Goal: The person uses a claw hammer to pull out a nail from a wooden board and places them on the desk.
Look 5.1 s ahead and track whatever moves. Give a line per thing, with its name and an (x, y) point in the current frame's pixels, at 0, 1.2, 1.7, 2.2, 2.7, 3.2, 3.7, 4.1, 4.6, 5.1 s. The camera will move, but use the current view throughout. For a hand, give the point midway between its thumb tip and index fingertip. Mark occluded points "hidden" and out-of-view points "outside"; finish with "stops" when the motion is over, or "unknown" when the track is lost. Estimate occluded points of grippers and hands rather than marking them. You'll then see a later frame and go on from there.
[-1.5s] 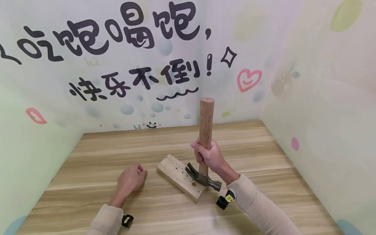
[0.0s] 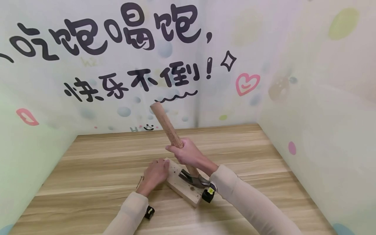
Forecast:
claw hammer with wooden handle: (184, 153) (169, 151) (169, 152) (173, 151) (183, 151) (198, 154) (198, 154) (198, 154) (195, 154) (193, 152)
right hand: (169, 151) (155, 146) (156, 147) (160, 148) (171, 148) (188, 151) (189, 149) (189, 147) (185, 146) (184, 146)

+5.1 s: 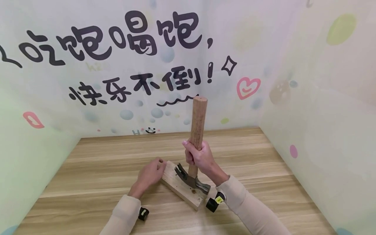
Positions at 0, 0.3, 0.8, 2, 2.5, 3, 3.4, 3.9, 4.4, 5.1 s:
claw hammer with wooden handle: (194, 154) (196, 154) (201, 151) (201, 152) (200, 155) (200, 158) stops
thin metal nail: (177, 172) (177, 174) (179, 173) (178, 171) (177, 170) (172, 168) (165, 166) (151, 168) (138, 173) (139, 179)
left hand: (165, 162) (162, 161) (171, 164) (181, 173) (180, 172) (174, 171) (165, 170) (152, 171) (139, 178) (139, 183)

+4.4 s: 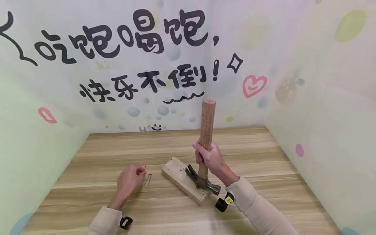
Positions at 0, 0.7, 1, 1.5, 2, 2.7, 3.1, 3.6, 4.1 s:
claw hammer with wooden handle: (205, 156) (204, 156) (204, 157) (205, 157) (206, 157) (209, 157) (218, 156) (235, 152) (242, 155)
thin metal nail: (145, 168) (145, 174) (145, 178) hidden hidden (146, 180) stops
left hand: (145, 173) (145, 178) (145, 179) (149, 174) (164, 163) (174, 158) stops
right hand: (195, 148) (195, 150) (194, 152) (195, 152) (196, 152) (200, 150) (210, 148) (229, 143) (236, 146)

